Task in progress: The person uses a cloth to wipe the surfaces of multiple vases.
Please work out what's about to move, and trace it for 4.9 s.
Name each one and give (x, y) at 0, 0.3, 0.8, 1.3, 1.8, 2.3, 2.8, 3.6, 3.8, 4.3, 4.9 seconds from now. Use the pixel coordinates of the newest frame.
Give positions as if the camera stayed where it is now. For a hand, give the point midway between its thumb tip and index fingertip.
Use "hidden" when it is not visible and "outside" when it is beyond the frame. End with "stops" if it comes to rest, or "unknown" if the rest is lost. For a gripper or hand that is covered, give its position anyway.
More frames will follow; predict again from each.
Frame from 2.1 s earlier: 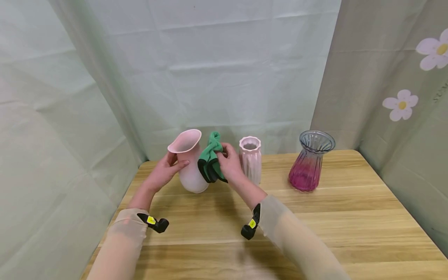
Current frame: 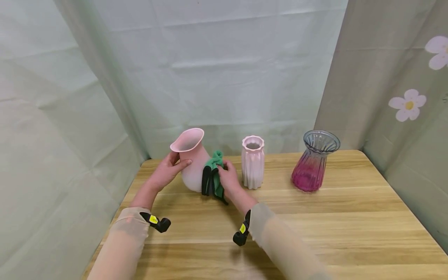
green cloth with black trim: (212, 175) (210, 171) (201, 157) (200, 153) (203, 159) (213, 177) (211, 175) (201, 153) (203, 153) (215, 158) (215, 159)
right hand: (209, 164) (206, 160) (197, 146) (197, 141) (199, 149) (209, 166) (208, 163) (199, 141) (201, 142) (211, 146) (212, 148)

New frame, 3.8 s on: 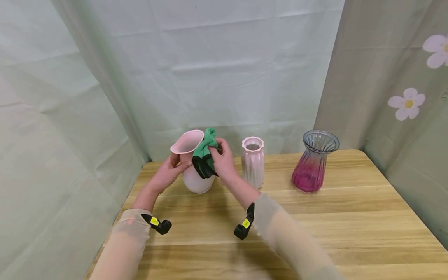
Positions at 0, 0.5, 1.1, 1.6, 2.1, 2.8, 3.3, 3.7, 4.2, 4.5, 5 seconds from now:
green cloth with black trim: (204, 155) (215, 159) (216, 161) (216, 161) (210, 156) (203, 156) (204, 158) (213, 173) (215, 178) (212, 170) (208, 154)
right hand: (201, 143) (211, 147) (212, 149) (213, 150) (206, 145) (199, 144) (199, 147) (208, 162) (211, 167) (208, 160) (203, 144)

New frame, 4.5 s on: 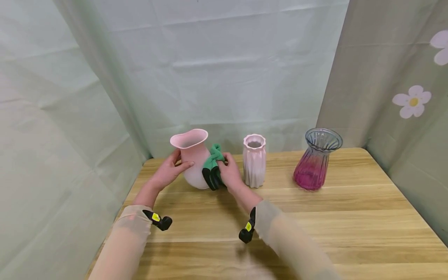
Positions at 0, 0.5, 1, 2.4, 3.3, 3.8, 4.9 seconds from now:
green cloth with black trim: (213, 168) (209, 152) (205, 153) (216, 174) (209, 151) (203, 152) (217, 177)
right hand: (209, 158) (204, 141) (200, 142) (212, 163) (204, 140) (199, 141) (213, 169)

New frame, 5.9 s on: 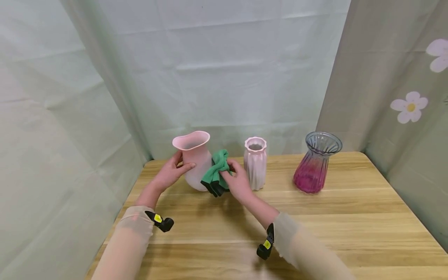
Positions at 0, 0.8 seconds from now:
green cloth with black trim: (216, 173) (240, 178)
right hand: (213, 166) (240, 172)

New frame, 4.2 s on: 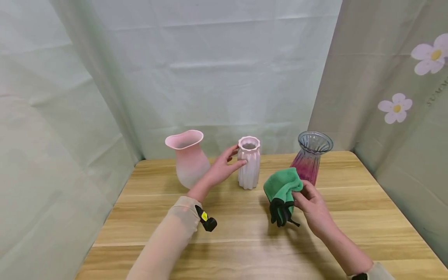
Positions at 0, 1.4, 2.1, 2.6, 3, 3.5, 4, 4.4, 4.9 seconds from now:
green cloth with black trim: (282, 193) (261, 159) (259, 160) (260, 169) (261, 175) (261, 176) (261, 166) (260, 159) (260, 161)
right hand: (283, 187) (259, 147) (255, 147) (257, 157) (257, 165) (256, 164) (258, 155) (256, 149) (256, 151)

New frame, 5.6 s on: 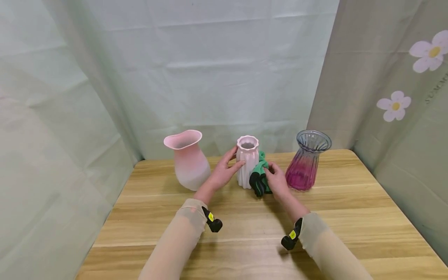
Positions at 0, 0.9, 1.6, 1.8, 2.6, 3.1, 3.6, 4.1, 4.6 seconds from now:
green cloth with black trim: (259, 176) (257, 159) (270, 161) (272, 162) (271, 164) (261, 160) (256, 159) (258, 163) (258, 178)
right hand: (255, 166) (255, 149) (270, 152) (271, 153) (271, 156) (259, 150) (253, 147) (254, 152) (255, 170)

